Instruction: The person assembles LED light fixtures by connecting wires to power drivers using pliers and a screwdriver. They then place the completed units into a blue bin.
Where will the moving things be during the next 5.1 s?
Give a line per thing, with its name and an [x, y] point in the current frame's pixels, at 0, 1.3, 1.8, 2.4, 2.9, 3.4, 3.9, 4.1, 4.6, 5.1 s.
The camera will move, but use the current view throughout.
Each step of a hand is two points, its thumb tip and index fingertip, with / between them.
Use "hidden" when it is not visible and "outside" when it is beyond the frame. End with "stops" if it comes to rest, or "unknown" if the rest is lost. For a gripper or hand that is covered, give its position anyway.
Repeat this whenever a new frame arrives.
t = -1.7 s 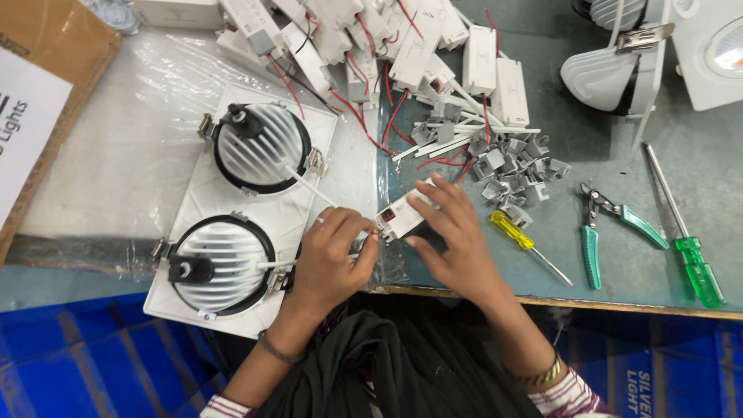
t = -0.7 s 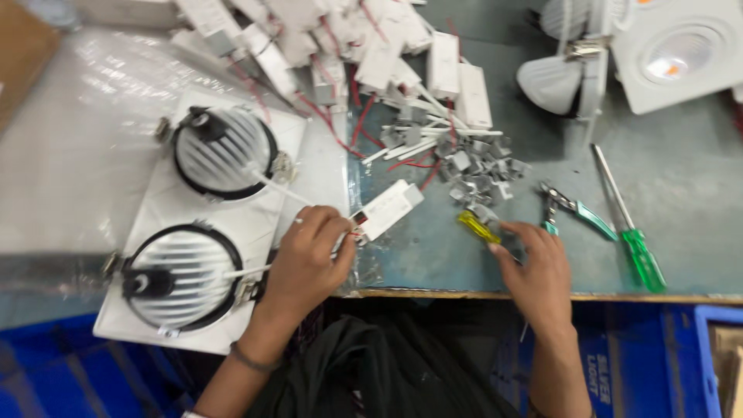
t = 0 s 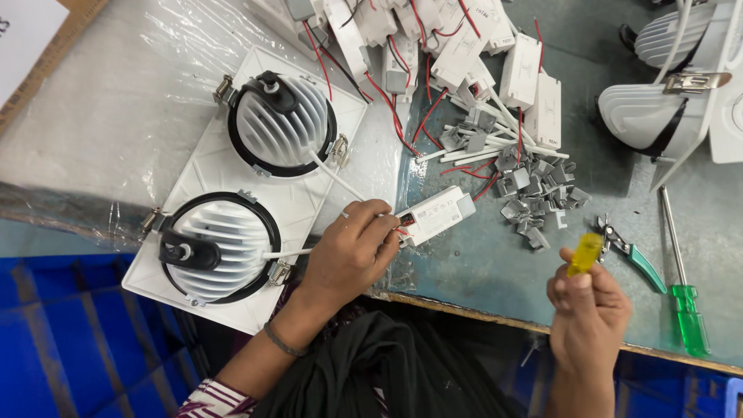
yellow-handled screwdriver: [583, 258] [488, 213] [481, 216] [470, 217] [492, 193] [544, 188] [522, 202] [500, 207] [480, 215] [468, 219]
left hand: [393, 235]/[391, 222] [403, 231]/[401, 221] [404, 231]/[403, 221] [399, 241]/[399, 235] [396, 247]/[397, 242] [399, 251]/[392, 253] [397, 246]/[392, 248] [402, 240]/[402, 237] [400, 242]/[400, 238] [399, 247]/[401, 242]
right hand: [583, 274]/[572, 260] [472, 216]/[515, 189] [473, 221]/[501, 202] [462, 221]/[479, 208] [479, 200]/[521, 161] [529, 192]/[592, 164] [509, 207]/[566, 177] [486, 214]/[533, 182] [470, 223]/[497, 199] [464, 223]/[482, 214]

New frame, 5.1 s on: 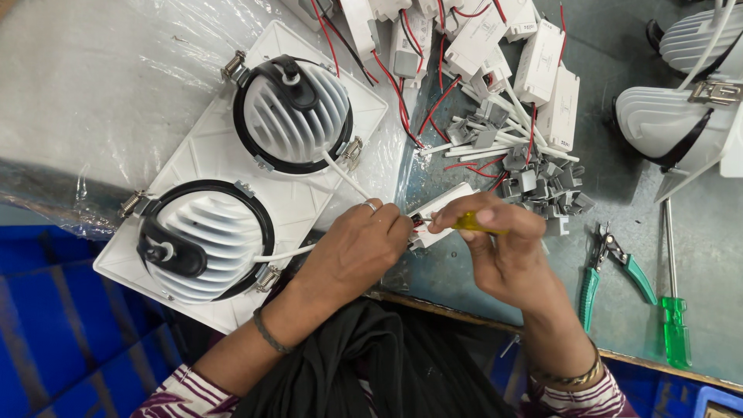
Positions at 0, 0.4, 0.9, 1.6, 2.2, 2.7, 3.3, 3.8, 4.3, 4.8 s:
yellow-handled screwdriver: [470, 222] [474, 217] [520, 149] [486, 151] [490, 156] [490, 155] [492, 153] [503, 165] [504, 272] [495, 235]
left hand: [393, 241]/[396, 236] [395, 239]/[399, 233] [389, 224]/[391, 223] [405, 234]/[394, 231] [404, 238]/[393, 234] [403, 237]/[398, 230] [405, 231]/[396, 230] [407, 236]/[403, 231] [380, 232]/[384, 224] [400, 231]/[387, 229]
right hand: [464, 224]/[486, 218] [462, 222]/[489, 210] [507, 156]/[534, 102] [478, 152]/[510, 110] [485, 153]/[519, 111] [484, 154]/[519, 111] [488, 153]/[521, 112] [513, 161]/[547, 124] [490, 273]/[527, 262] [481, 234]/[521, 222]

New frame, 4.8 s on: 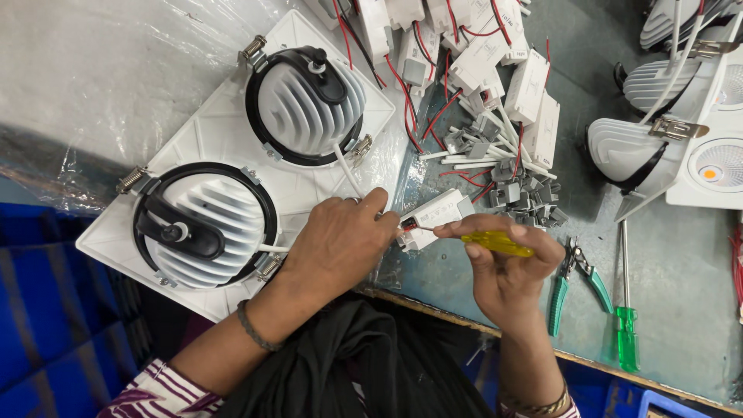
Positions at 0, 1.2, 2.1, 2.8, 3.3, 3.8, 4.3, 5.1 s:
yellow-handled screwdriver: [485, 240] [479, 244] [504, 244] [447, 223] [404, 188] [470, 223] [529, 254] [477, 278]
white LED driver box: [435, 218] [437, 215] [439, 210] [436, 204] [401, 167] [432, 192] stops
white LED driver box: [543, 130] [543, 130] [543, 130] [543, 130] [543, 130] [558, 157] [572, 184] [420, 251]
left hand: [391, 233]/[378, 230] [399, 235]/[392, 237] [388, 228]/[397, 217] [371, 245]/[381, 227] [350, 274]/[363, 259] [362, 276]/[374, 266] [375, 266]/[377, 260] [369, 281]/[368, 277]
right hand: [471, 240]/[511, 229] [456, 240]/[499, 237] [474, 241]/[479, 216] [425, 232]/[424, 188] [382, 200]/[391, 144] unknown

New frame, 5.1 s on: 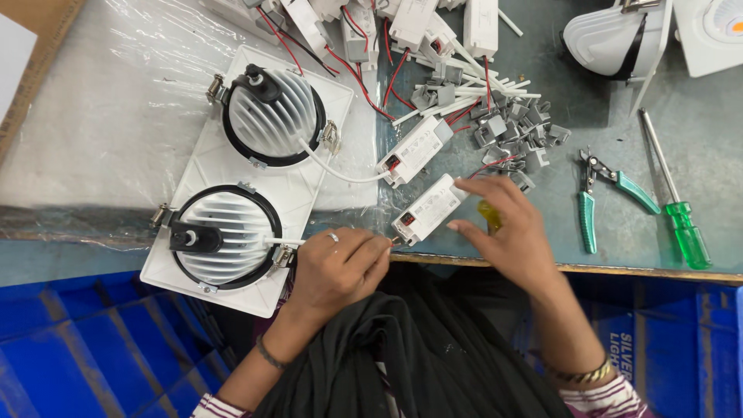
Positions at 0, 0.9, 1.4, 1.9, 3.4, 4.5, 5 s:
yellow-handled screwdriver: [490, 216] [432, 220] [456, 247] [417, 263] [512, 216] [441, 212] [431, 220]
white LED driver box: [430, 209] [400, 224] [401, 221] [398, 220] [404, 222] [408, 219] [410, 217]
left hand: [385, 248]/[381, 244] [365, 256]/[365, 247] [371, 260]/[370, 252] [376, 268]/[368, 260] [366, 248]/[363, 241] [376, 242]/[368, 239] [378, 239]/[370, 237]
right hand: [449, 224]/[457, 179] [427, 231]/[403, 204] [416, 252]/[410, 228] [399, 258]/[391, 252] [503, 218]/[537, 184] [423, 224]/[460, 185] [415, 230]/[449, 198]

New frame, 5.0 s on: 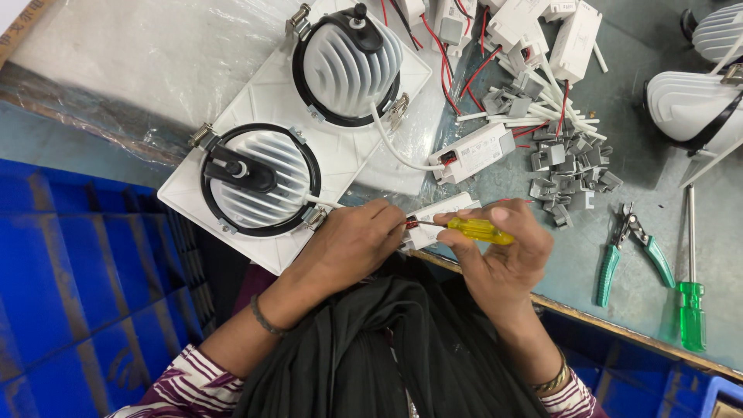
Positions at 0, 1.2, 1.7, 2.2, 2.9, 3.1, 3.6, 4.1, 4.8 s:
yellow-handled screwdriver: [469, 229] [481, 181] [472, 183] [475, 180] [477, 181] [477, 183] [584, 273] [533, 282] [490, 257]
white LED driver box: [441, 218] [426, 227] [422, 234] [422, 235] [426, 235] [427, 235] [440, 229] [446, 229] [449, 225]
left hand: [402, 231]/[395, 225] [392, 240]/[391, 233] [396, 249]/[392, 244] [394, 246]/[384, 248] [400, 247]/[389, 244] [403, 248]/[391, 242] [391, 246]/[389, 241] [403, 246]/[399, 239] [407, 245]/[396, 237]
right hand: [446, 233]/[500, 213] [479, 168]/[479, 143] [464, 179]/[468, 154] [468, 179]/[472, 155] [471, 179]/[476, 154] [477, 181]/[478, 156] [587, 270]/[647, 264] [511, 271]/[585, 270] [480, 255]/[516, 255]

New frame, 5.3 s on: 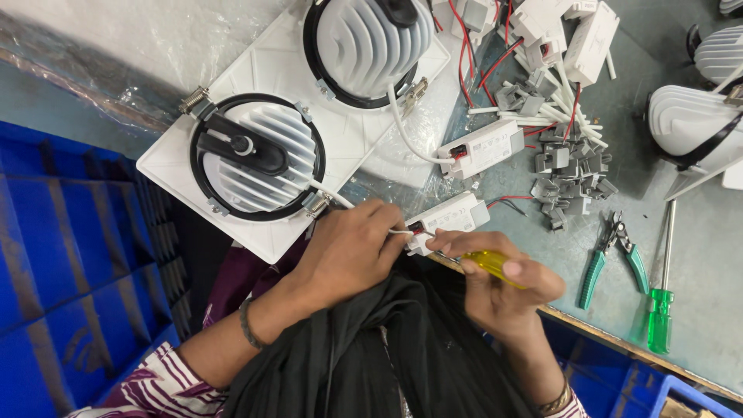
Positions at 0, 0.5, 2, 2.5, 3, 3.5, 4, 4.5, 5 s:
yellow-handled screwdriver: [488, 261] [489, 256] [571, 250] stops
white LED driver box: [447, 219] [445, 219] [463, 184] [456, 194] [459, 197] [464, 200] [452, 208] [446, 202] [459, 199]
small grey terminal cap: hidden hidden [557, 163] [519, 227] [428, 199] [431, 202] stops
green-handled screwdriver: [661, 305] [661, 305] [661, 305] [661, 305] [661, 305] [661, 305] [661, 305] [676, 315] [678, 317]
left hand: [404, 236]/[394, 230] [409, 241]/[398, 240] [420, 212]/[422, 174] [405, 215]/[413, 196] [406, 208]/[415, 193] [403, 214]/[416, 198] [394, 222]/[410, 198] [390, 208]/[392, 197] [394, 209]/[404, 195]
right hand: [470, 253]/[509, 266] [466, 251]/[508, 258] [537, 166]/[553, 149] [522, 235]/[508, 203] [425, 212]/[448, 189] [444, 216]/[442, 189] [436, 219]/[430, 198] [656, 248]/[658, 242] outside/[717, 317]

